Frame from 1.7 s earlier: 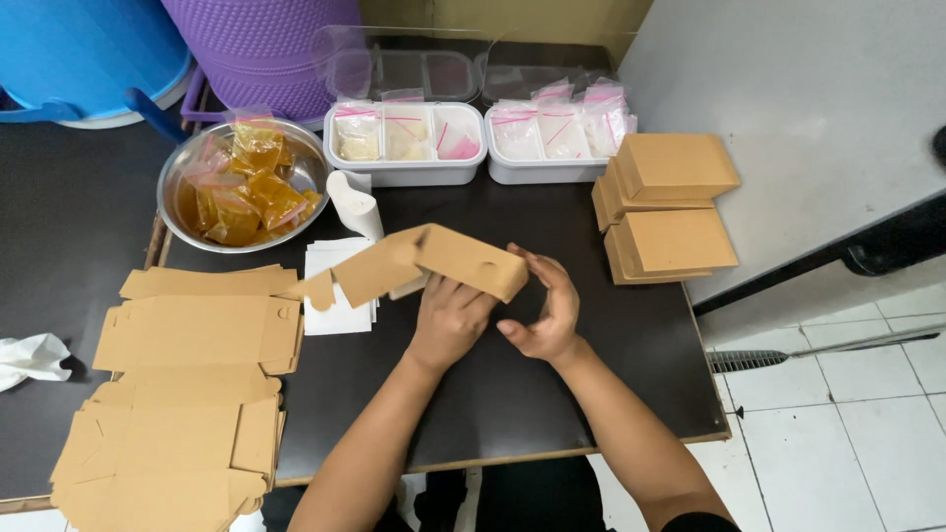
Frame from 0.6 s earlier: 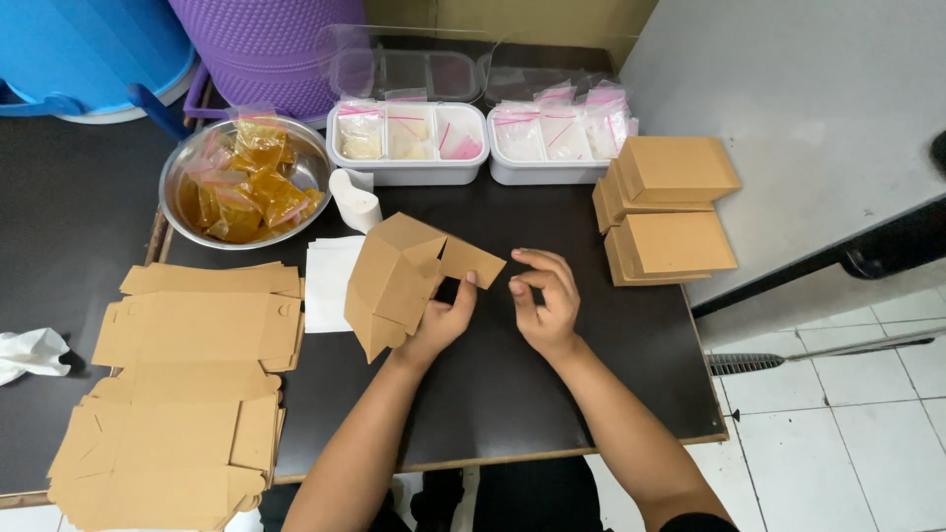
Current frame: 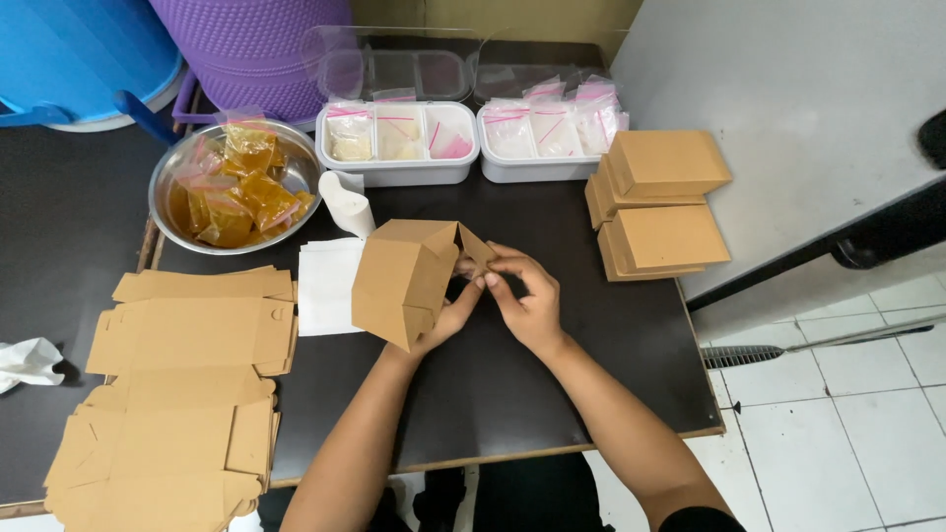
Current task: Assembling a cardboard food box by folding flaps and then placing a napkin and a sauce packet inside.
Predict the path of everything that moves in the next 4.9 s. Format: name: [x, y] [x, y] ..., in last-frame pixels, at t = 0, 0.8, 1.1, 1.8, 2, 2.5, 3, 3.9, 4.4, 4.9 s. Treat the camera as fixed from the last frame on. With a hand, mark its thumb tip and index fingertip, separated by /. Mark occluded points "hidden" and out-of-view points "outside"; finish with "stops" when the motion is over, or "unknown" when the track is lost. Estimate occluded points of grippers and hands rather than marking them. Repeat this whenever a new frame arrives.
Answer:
brown cardboard food box: [414, 275] [414, 278] [415, 278] [417, 283] [417, 283] [423, 279] [437, 261] [426, 242] [431, 269] [428, 252]
left hand: [495, 276]/[486, 258] [486, 264]/[481, 259] [488, 263]/[482, 263] [482, 260]/[484, 250] [486, 255]/[474, 240] [496, 273]/[482, 257] [495, 271]/[487, 267] [424, 246]/[413, 231] [476, 287]/[471, 282] [452, 281]/[475, 261]
right hand: [488, 271]/[490, 265] [493, 265]/[489, 263] [489, 269]/[488, 260] [490, 271]/[488, 266] [487, 277]/[487, 264] [489, 276]/[502, 261] [476, 275]/[492, 245] [486, 277]/[493, 238] [503, 302]/[510, 253] [473, 295]/[476, 282]

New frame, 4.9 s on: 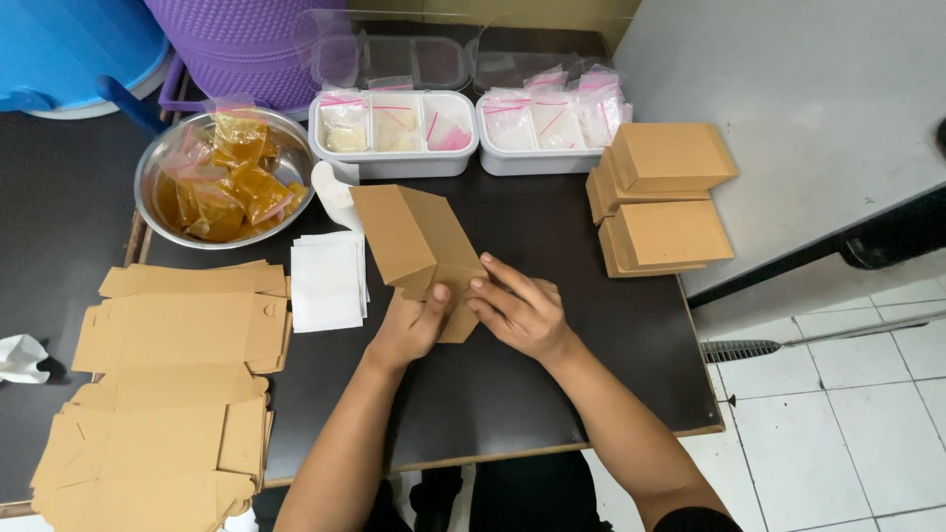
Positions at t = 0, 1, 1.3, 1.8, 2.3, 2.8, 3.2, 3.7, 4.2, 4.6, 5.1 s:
brown cardboard food box: [423, 251] [446, 233] [446, 240] [446, 240] [449, 240] [448, 243] [452, 238] [439, 230] [440, 222] [440, 215] [470, 232]
left hand: [448, 281]/[471, 260] [472, 266]/[469, 272] [481, 276]/[470, 283] [484, 272]/[482, 258] [475, 277]/[466, 277] [487, 278]/[484, 281] [487, 281]/[489, 283] [478, 272]/[484, 274] [481, 277]/[501, 263] [482, 274]/[508, 253] [488, 280]/[492, 275]
right hand: [470, 296]/[473, 283] [481, 283]/[489, 283] [490, 278]/[501, 276] [496, 275]/[507, 276] [507, 266]/[510, 267] [502, 267]/[512, 269] [491, 273]/[492, 304] [484, 299]/[489, 273] [501, 289]/[507, 283] [514, 271]/[508, 276] [510, 266]/[520, 270]

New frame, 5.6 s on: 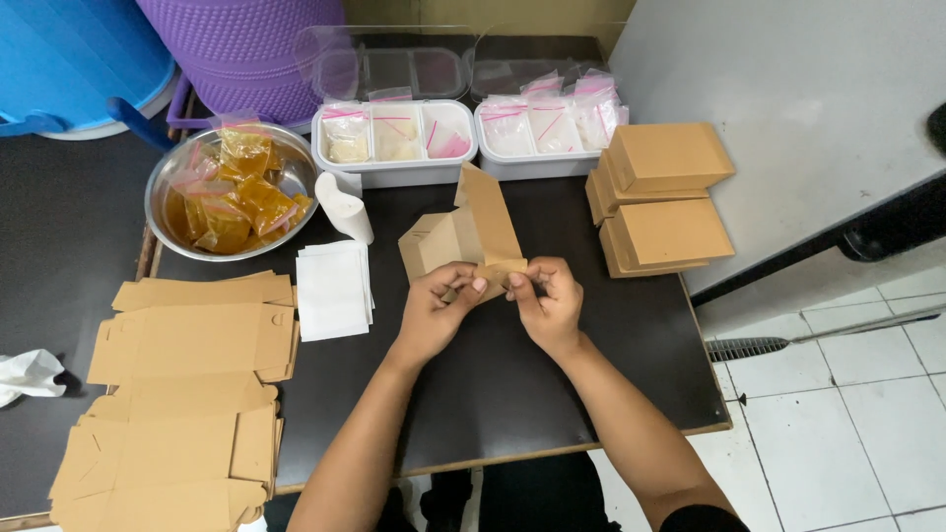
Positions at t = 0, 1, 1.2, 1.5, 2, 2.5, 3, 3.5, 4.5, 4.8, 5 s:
brown cardboard food box: [469, 236] [470, 240] [470, 236] [468, 245] [461, 245] [464, 254] [438, 264] [432, 271] [430, 264] [432, 263] [438, 264]
left hand: [487, 277]/[492, 274] [486, 280]/[482, 259] [485, 274]/[485, 258] [488, 283]/[487, 265] [509, 302]/[520, 301] [518, 314]/[514, 266] [463, 244]/[443, 243] [464, 268]/[455, 290] [422, 263]/[429, 255] [456, 248]/[444, 247] [455, 256]/[451, 252]
right hand: [514, 272]/[522, 272] [499, 274]/[512, 274] [498, 273]/[518, 274] [510, 265]/[516, 255] [546, 252]/[543, 205] [502, 277]/[538, 234] [482, 293]/[508, 256] [529, 281]/[519, 263] [503, 275]/[496, 282] [489, 295]/[490, 271] [483, 286]/[486, 252]

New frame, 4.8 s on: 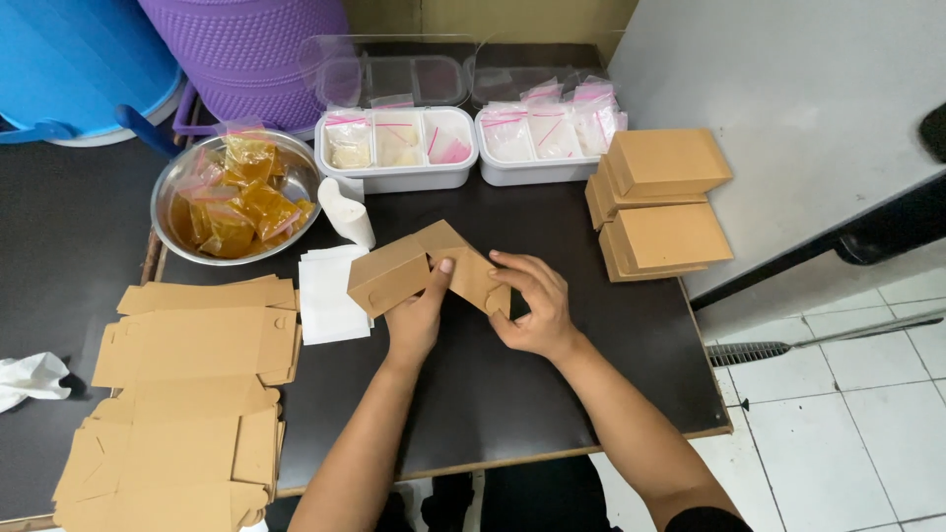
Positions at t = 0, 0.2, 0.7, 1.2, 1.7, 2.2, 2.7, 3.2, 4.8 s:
left hand: [456, 252]/[443, 251] [454, 260]/[451, 256] [430, 246]/[428, 239] [484, 270]/[491, 265] [471, 258]/[470, 286] [486, 264]/[485, 292] [489, 273]/[480, 281] [490, 268]/[478, 274] [509, 289]/[493, 281]
right hand: [488, 298]/[489, 274] [482, 289]/[484, 255] [502, 275]/[471, 271] [485, 284]/[483, 252] [483, 280]/[488, 257] [498, 275]/[513, 279] [500, 276]/[516, 278] [502, 268]/[507, 271] [494, 271]/[504, 271]

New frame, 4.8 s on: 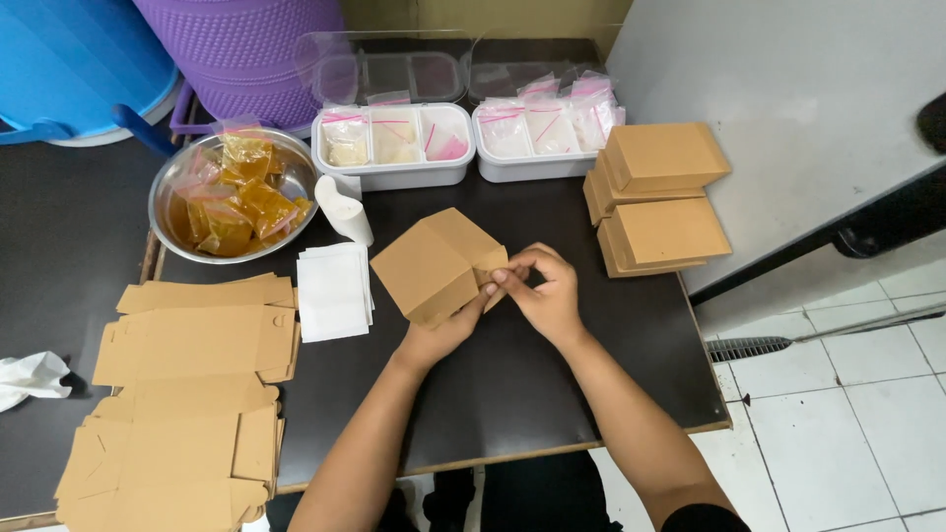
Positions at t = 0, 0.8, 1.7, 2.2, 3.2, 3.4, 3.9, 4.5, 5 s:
brown cardboard food box: [439, 265] [454, 252] [460, 256] [459, 253] [450, 258] [453, 232] [452, 229] [451, 199] [448, 199]
left hand: [507, 286]/[491, 278] [485, 273]/[484, 265] [484, 278]/[485, 282] [492, 283]/[495, 271] [504, 309]/[486, 256] [473, 273]/[449, 222] [443, 254]/[382, 220] [430, 232]/[393, 195] [410, 251]/[380, 210]
right hand: [491, 269]/[502, 269] [514, 252]/[515, 266] [498, 266]/[512, 255] [509, 258]/[521, 254] [474, 287]/[505, 228] [479, 271]/[495, 231] [488, 267]/[498, 226] [483, 252]/[498, 221] [505, 253]/[516, 228]

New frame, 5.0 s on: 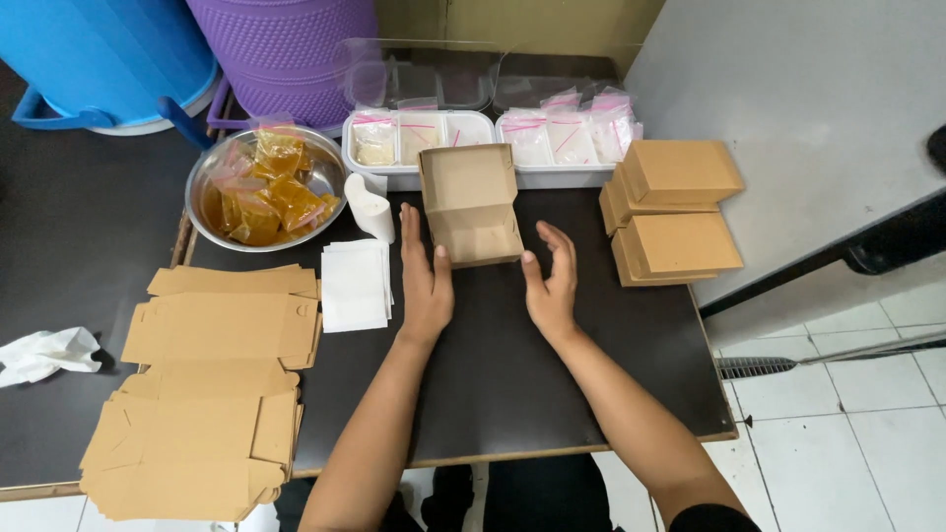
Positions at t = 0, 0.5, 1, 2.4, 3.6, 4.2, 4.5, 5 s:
white paper napkin: [355, 285] [355, 285] [352, 284] [479, 223] [473, 235] [476, 242] [478, 243] [476, 249]
left hand: [437, 248]/[411, 208] [337, 347]/[337, 321] [339, 342]/[338, 307] [459, 223]/[443, 202] [449, 240]/[454, 227] [439, 247]/[448, 243] [439, 243]/[446, 238] [452, 246]/[458, 244]
right hand: [525, 256]/[537, 232] [392, 349]/[390, 342] [367, 323]/[362, 317] [510, 213]/[506, 184] [496, 240]/[482, 227] [500, 245]/[493, 229] [498, 246]/[494, 228] [485, 248]/[481, 237]

